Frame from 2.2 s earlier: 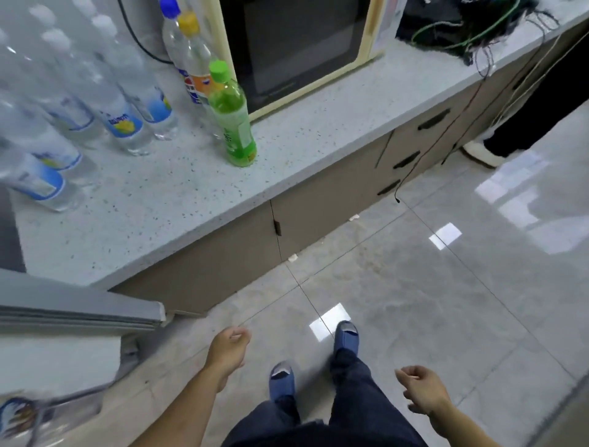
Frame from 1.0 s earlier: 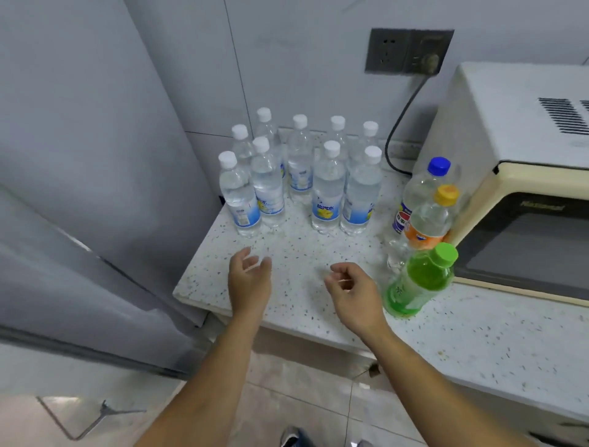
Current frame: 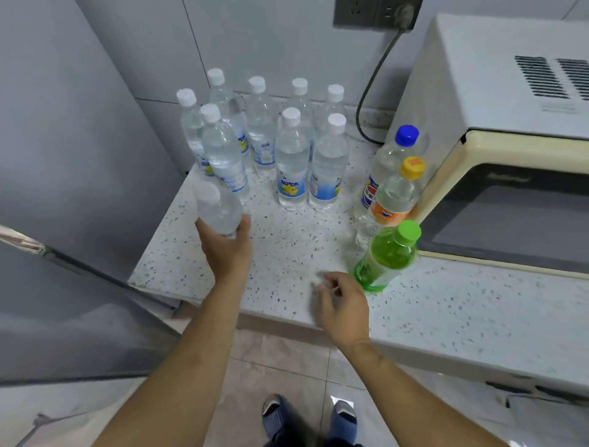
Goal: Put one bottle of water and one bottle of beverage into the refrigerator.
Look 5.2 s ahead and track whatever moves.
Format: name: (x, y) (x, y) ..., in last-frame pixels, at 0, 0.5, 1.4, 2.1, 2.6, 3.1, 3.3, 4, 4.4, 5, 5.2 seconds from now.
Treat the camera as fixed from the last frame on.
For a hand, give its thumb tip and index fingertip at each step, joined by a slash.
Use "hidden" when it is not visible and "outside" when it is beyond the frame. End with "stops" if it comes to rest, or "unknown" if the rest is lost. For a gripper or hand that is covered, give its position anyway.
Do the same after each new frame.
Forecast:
clear water bottle with blue label: (219, 210) (285, 229) (243, 366) outside outside outside outside outside outside outside outside
green tea bottle: (385, 258) (388, 257) (323, 348) outside outside outside outside outside outside outside outside
left hand: (247, 214)/(212, 205) (303, 250)/(271, 223) (258, 390)/(246, 362) outside outside outside outside outside outside outside outside
right hand: (320, 287)/(320, 279) (349, 265)/(387, 252) (307, 369)/(314, 340) outside outside outside outside outside outside outside outside

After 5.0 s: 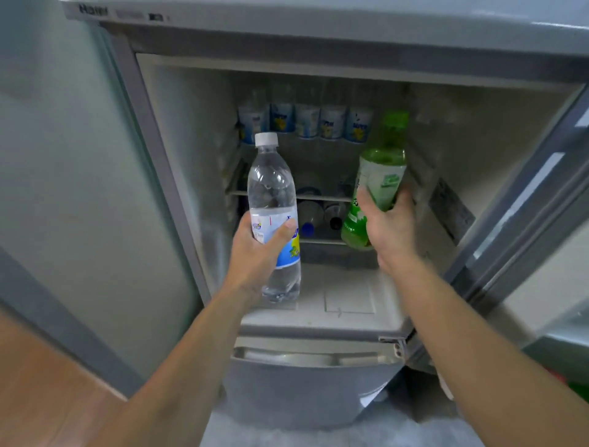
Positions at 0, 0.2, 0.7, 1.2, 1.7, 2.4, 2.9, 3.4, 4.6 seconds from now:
clear water bottle with blue label: (274, 221) (270, 187) (279, 144) (288, 140) (289, 141) (290, 137) (289, 123) (279, 120) (287, 136)
green tea bottle: (375, 182) (380, 154) (381, 138) (386, 124) (386, 122) (383, 126) stops
left hand: (293, 222)/(280, 214) (294, 193)/(279, 186) (298, 142)/(281, 130) (303, 148)/(286, 134) (304, 150)/(287, 137) (301, 133)/(290, 123) (264, 174)/(263, 162) (255, 183)/(253, 165) (341, 298)/(342, 283)
right hand: (358, 186)/(377, 180) (364, 158)/(380, 157) (369, 139)/(374, 140) (372, 127)/(385, 130) (374, 136)/(387, 134) (282, 174)/(285, 151) (275, 142)/(292, 131) (266, 138)/(290, 124) (384, 296)/(393, 286)

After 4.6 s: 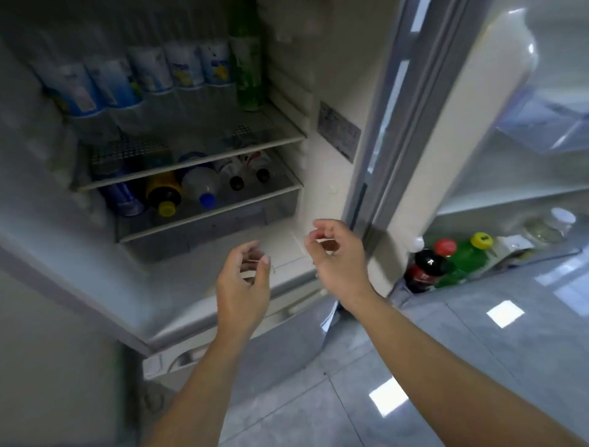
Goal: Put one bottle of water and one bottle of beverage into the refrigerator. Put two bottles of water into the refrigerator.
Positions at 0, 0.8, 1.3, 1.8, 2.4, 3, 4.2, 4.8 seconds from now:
left hand: (265, 257)/(260, 242) outside/(352, 444) (402, 426)/(392, 421) (488, 404)/(476, 400) (504, 369)/(490, 370) (550, 284)/(543, 286) (510, 179)/(510, 174) (462, 135)/(436, 131)
right hand: (306, 237)/(310, 224) outside outside outside outside outside (525, 165)/(520, 158) (463, 134)/(461, 119)

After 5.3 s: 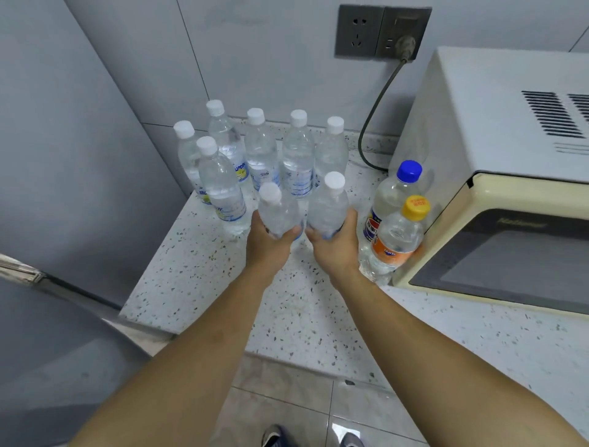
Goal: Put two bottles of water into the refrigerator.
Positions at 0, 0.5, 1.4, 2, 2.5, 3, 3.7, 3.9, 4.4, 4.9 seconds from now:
clear water bottle with blue label: (280, 214) (256, 263) (252, 412) outside outside outside outside outside outside outside
clear water bottle with blue label: (328, 209) (324, 266) (325, 377) outside outside outside outside outside outside outside
left hand: (300, 224)/(274, 205) (264, 285)/(246, 271) (260, 431)/(271, 415) outside outside outside outside outside outside outside
right hand: (305, 225)/(334, 209) (298, 287)/(327, 256) (320, 397)/(306, 381) outside outside outside outside outside outside outside

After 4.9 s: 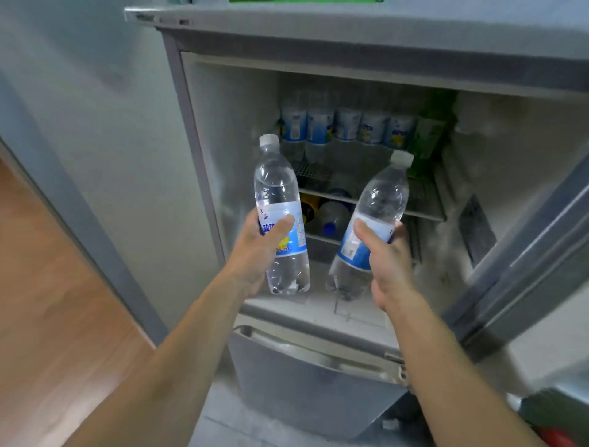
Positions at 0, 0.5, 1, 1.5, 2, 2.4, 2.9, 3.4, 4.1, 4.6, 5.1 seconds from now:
clear water bottle with blue label: (281, 217) (294, 137) (291, 127) (291, 128) (286, 127) (287, 132) (287, 132) hidden hidden hidden hidden
clear water bottle with blue label: (370, 226) (370, 151) (347, 139) (347, 129) (344, 131) (341, 132) (341, 132) hidden hidden hidden hidden
left hand: (290, 218)/(283, 213) (307, 146)/(289, 122) (304, 133)/(284, 112) (303, 159)/(298, 128) (301, 154)/(293, 149) (299, 174)/(297, 164) (315, 218)/(313, 203) outside outside outside outside
right hand: (352, 223)/(372, 217) (362, 135)/(380, 132) (338, 125)/(367, 118) (333, 139)/(364, 128) (332, 149)/(354, 140) (342, 154)/(352, 146) (351, 207)/(355, 203) outside outside outside unknown

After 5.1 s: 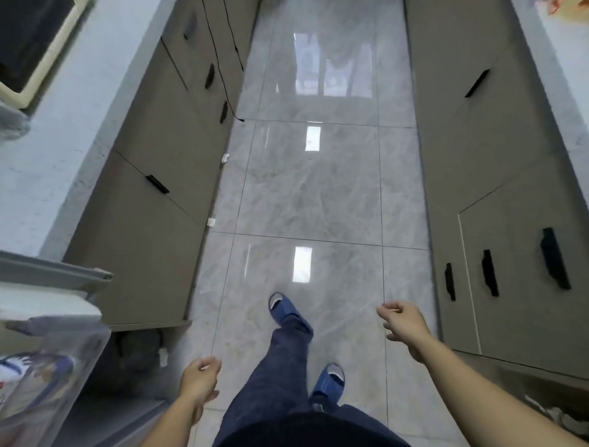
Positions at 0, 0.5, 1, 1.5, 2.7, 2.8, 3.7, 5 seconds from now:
clear water bottle with blue label: hidden hidden outside outside outside outside outside (149, 219)
clear water bottle with blue label: hidden hidden outside outside outside outside outside (78, 119)
left hand: (217, 361)/(217, 363) (218, 241)/(223, 243) (192, 213)/(195, 215) (177, 236)/(176, 242) outside outside outside (97, 164)/(115, 166)
right hand: (377, 308)/(382, 308) (330, 199)/(335, 203) (293, 152)/(299, 152) (195, 139)/(196, 138) outside outside outside (40, 100)/(73, 149)

